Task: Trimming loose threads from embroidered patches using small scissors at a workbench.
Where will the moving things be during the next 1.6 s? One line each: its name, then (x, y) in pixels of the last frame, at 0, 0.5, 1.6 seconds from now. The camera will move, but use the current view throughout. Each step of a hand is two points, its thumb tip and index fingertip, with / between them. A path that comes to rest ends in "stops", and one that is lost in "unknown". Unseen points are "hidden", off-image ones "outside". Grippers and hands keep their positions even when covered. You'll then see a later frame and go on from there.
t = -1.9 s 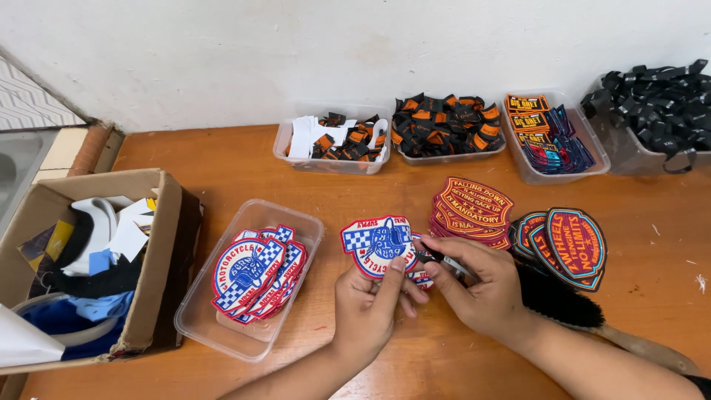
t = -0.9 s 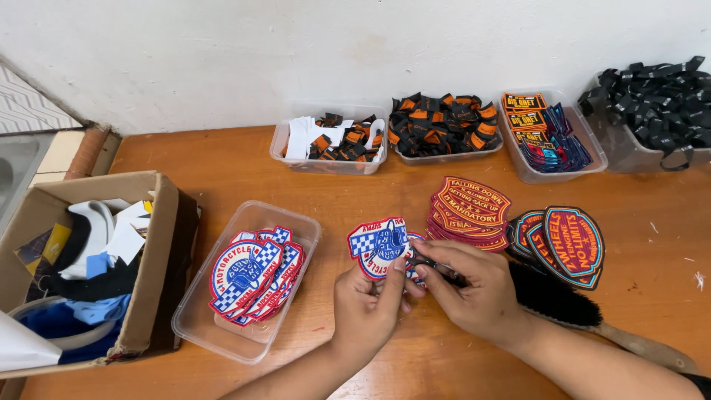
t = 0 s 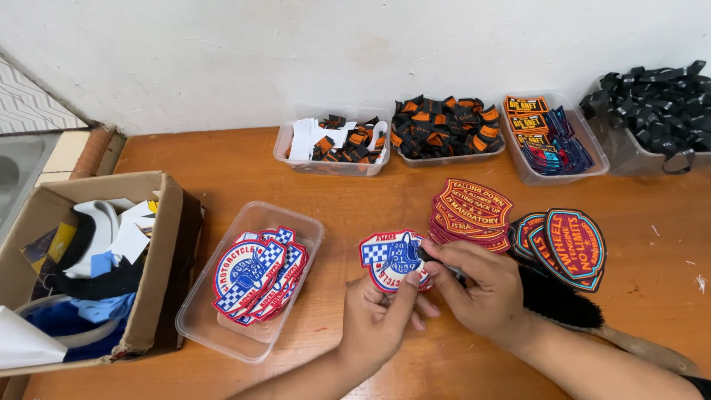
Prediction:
red, white and blue motorcycle patch: (394, 261) (379, 249) (384, 246)
left hand: (416, 274)/(430, 290) (398, 262)/(419, 265) (396, 261)/(421, 274)

